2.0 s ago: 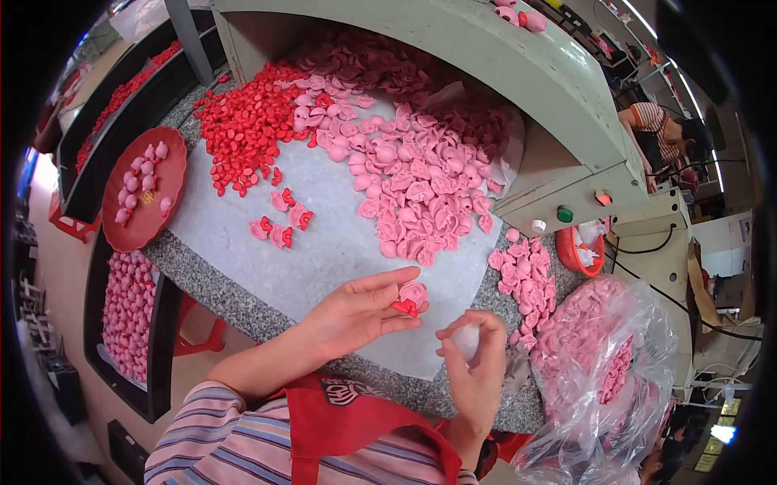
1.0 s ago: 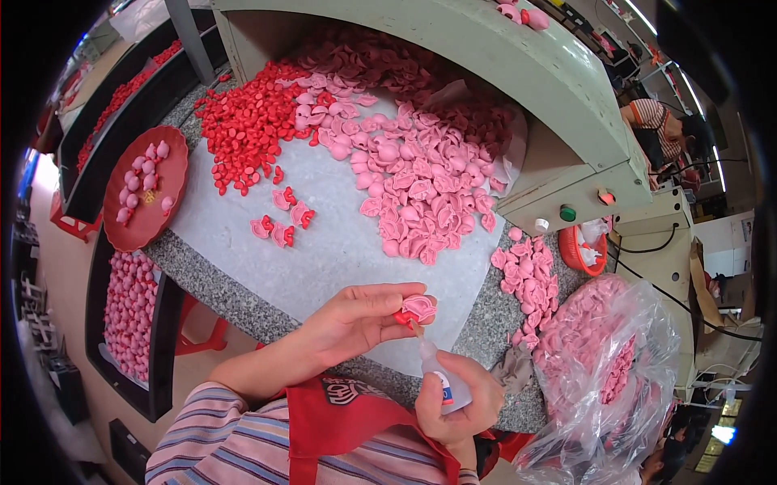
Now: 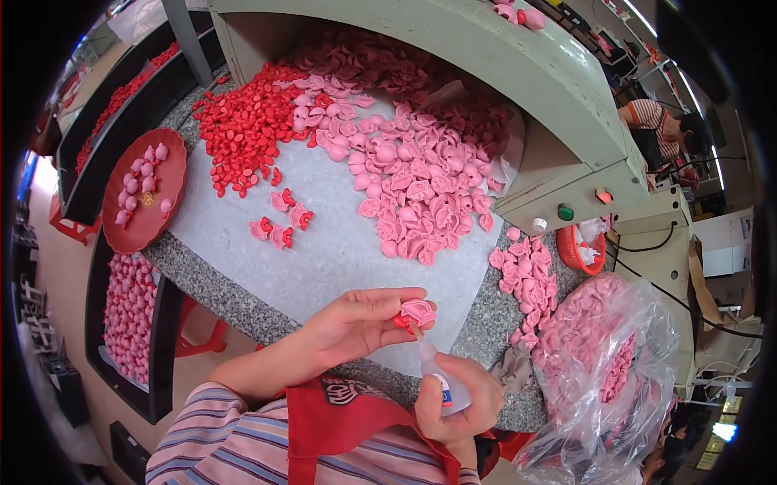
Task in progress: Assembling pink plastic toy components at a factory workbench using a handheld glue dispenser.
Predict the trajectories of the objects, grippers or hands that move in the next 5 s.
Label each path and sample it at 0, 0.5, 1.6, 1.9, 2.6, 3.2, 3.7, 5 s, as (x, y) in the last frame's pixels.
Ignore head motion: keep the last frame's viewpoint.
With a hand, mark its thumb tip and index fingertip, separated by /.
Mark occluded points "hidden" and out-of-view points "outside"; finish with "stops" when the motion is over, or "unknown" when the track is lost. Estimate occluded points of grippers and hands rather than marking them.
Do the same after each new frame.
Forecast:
small translucent glue bottle: (444, 382) (452, 380) (463, 381) (458, 381) (448, 380) (448, 383) (447, 384) (431, 387)
left hand: (394, 299)/(422, 294) (392, 304)/(419, 294) (380, 298)/(408, 284) unknown
right hand: (427, 371)/(444, 354) (435, 373)/(452, 354) (447, 373)/(465, 356) unknown

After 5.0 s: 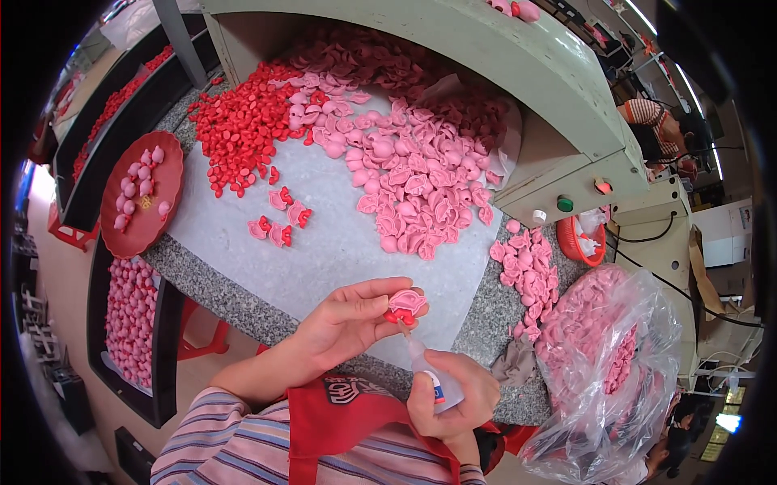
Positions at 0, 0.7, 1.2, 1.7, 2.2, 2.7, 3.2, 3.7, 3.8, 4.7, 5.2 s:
small translucent glue bottle: (436, 382) (520, 287) (489, 323) (469, 338) (458, 361) (450, 374) (465, 364) (465, 355) (460, 351) (448, 349) (460, 341)
pink toy half with red feet: (404, 306) (414, 324) (410, 311) (407, 308) (424, 322) (420, 328) (424, 342) (422, 336) (420, 337) (419, 314) (422, 299)
rounded pink plastic shell: hidden hidden (456, 311) (451, 322) (432, 319) (428, 327) (431, 345) (429, 338) (424, 338) (413, 313) (417, 305)
left hand: (382, 298)/(408, 280) (399, 314)/(417, 303) (394, 299)/(413, 291) (390, 297)/(409, 290) (412, 315)/(429, 298) (419, 344)/(433, 308) (415, 355)/(432, 326) (416, 345)/(428, 323) (414, 341)/(425, 320) (410, 319)/(428, 301) (403, 300)/(426, 295)
right hand: (420, 374)/(435, 354) (505, 278)/(519, 275) (468, 312)/(468, 314) (459, 328)/(460, 315) (429, 334)/(446, 319) (428, 342)/(440, 333) (420, 356)/(441, 331) (418, 354)/(438, 330) (420, 351)/(437, 325) (415, 330)/(435, 312) (416, 325)/(441, 306)

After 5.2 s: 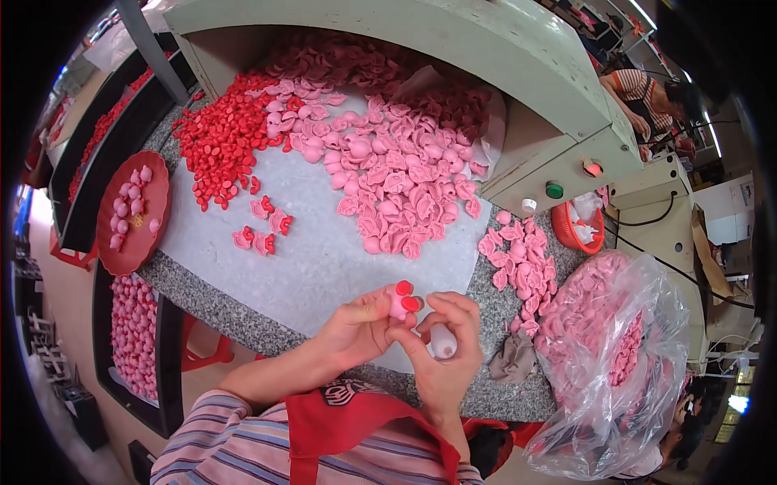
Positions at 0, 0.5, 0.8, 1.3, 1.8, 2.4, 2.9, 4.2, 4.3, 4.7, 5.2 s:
small translucent glue bottle: (443, 343) (432, 346) (430, 351) (434, 345) (435, 349) (430, 340) (436, 326) (436, 326) (445, 330) (449, 343) (416, 330)
pink toy half with red feet: (402, 301) (398, 298) (398, 301) (404, 297) (404, 298) (390, 299) (389, 315) (399, 330) (405, 327) (403, 319) (380, 310)
rounded pink plastic shell: (397, 307) (395, 306) (394, 308) (402, 304) (403, 306) (392, 305) (392, 321) (396, 335) (402, 332) (407, 321) (384, 311)
left hand: (380, 303)/(406, 296) (377, 295)/(405, 292) (374, 305)/(401, 296) (382, 297)/(415, 281) (382, 298)/(415, 278) (370, 290)/(404, 286) (377, 314)/(406, 297) (389, 327)/(413, 317) (395, 320)/(417, 314) (400, 338)/(413, 300) (382, 330)/(390, 298)
right hand: (397, 328)/(420, 307) (397, 320)/(415, 316) (398, 320)/(414, 319) (399, 319)/(420, 312) (406, 318)/(421, 308) (395, 322)/(405, 302) (403, 324)/(404, 288) (402, 335)/(397, 303) (408, 333)/(405, 303) (411, 332)/(418, 313) (394, 317)/(396, 303)

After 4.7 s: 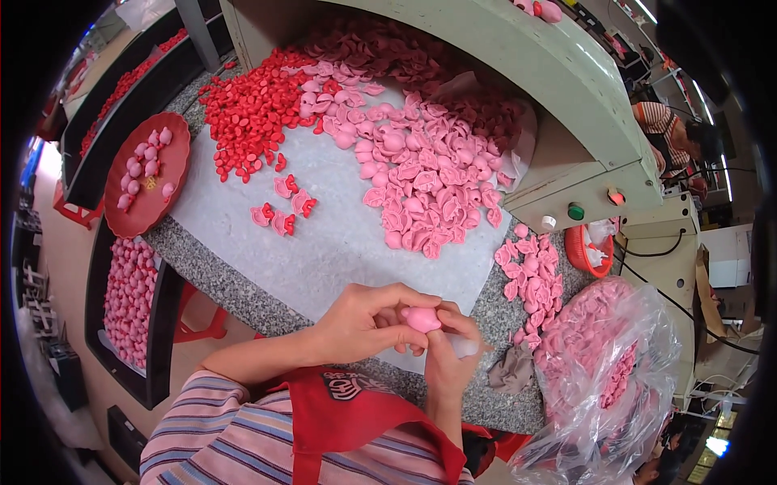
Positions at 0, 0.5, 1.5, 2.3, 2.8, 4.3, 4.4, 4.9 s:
small translucent glue bottle: (463, 347) (431, 330) (406, 308) (443, 329) (418, 330) (448, 382) stops
pink toy half with red feet: (420, 318) (396, 306) (156, 191) stops
rounded pink plastic shell: (424, 320) (400, 307) (156, 191) stops
pink toy half with red feet: (303, 204) (303, 204) (303, 204) (346, 223) (336, 248) (421, 314) stops
left hand: (418, 336)/(436, 300) (398, 326)/(410, 295) (247, 184)/(231, 180) (347, 229)/(349, 221) (345, 252)/(346, 243) (397, 302)/(424, 290) stops
right hand: (427, 331)/(436, 313) (410, 315)/(414, 301) (377, 293)/(383, 272) (418, 320)/(428, 295) (395, 322)/(401, 297) (430, 372)/(451, 358) stops

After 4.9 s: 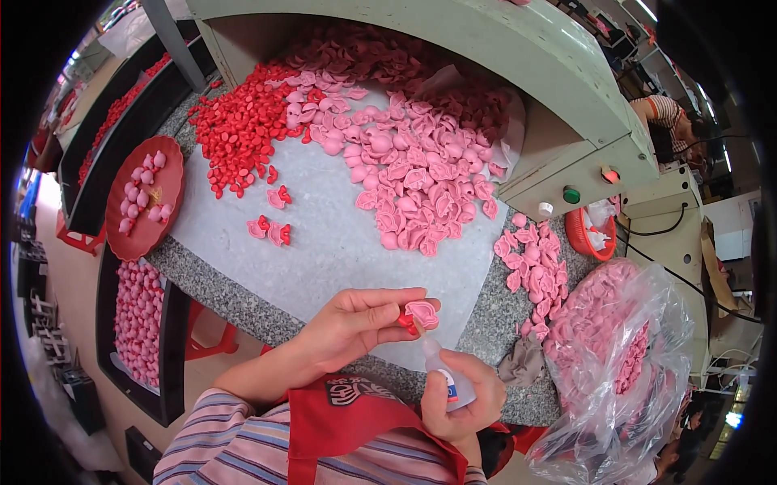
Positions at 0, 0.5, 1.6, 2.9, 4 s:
small translucent glue bottle: (448, 380) (458, 378) (463, 373) (447, 381) (438, 386)
pink toy half with red feet: (419, 316) hidden (405, 301) hidden (407, 306)
right hand: (433, 373)/(448, 355) (440, 369)/(459, 351) (448, 365)/(466, 348) (431, 371)/(447, 353) (421, 375)/(440, 355)

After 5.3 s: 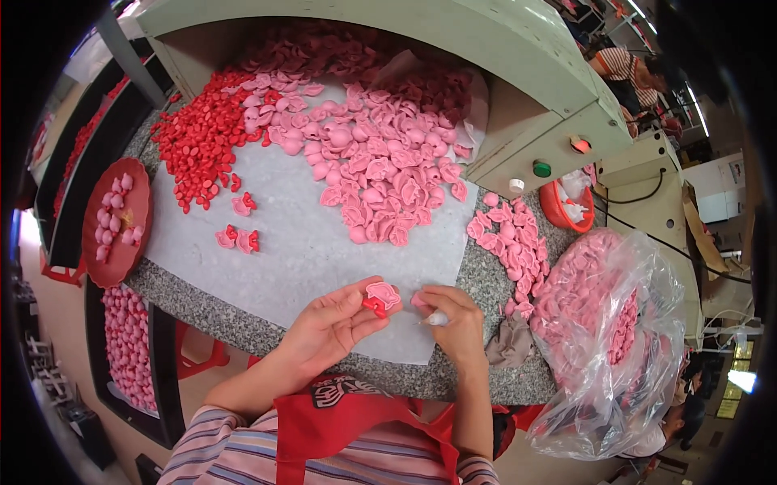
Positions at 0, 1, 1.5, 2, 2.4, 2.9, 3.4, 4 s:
small translucent glue bottle: (437, 319) (443, 353) (431, 354) (425, 343) (431, 326) (425, 337) (420, 345) (425, 336)
pink toy half with red feet: (380, 298) (399, 321) (396, 329) (388, 320) (388, 320) (386, 305) (383, 311) (384, 301)
rounded pink plastic shell: (419, 299) (407, 318) (403, 331) (394, 321) (392, 321) (379, 304) stops
left hand: (355, 290)/(378, 278) (384, 329)/(402, 299) (394, 344)/(405, 313) (387, 328)/(395, 307) (383, 326)/(397, 309) (377, 313)/(397, 287) (372, 320)/(388, 298) (368, 304)/(391, 292)
right hand: (427, 310)/(422, 293) (401, 335)/(419, 322) (391, 337)/(411, 313) (386, 330)/(399, 305) (384, 337)/(399, 301) (384, 324)/(399, 301) (383, 328)/(398, 306) (378, 322)/(398, 305)

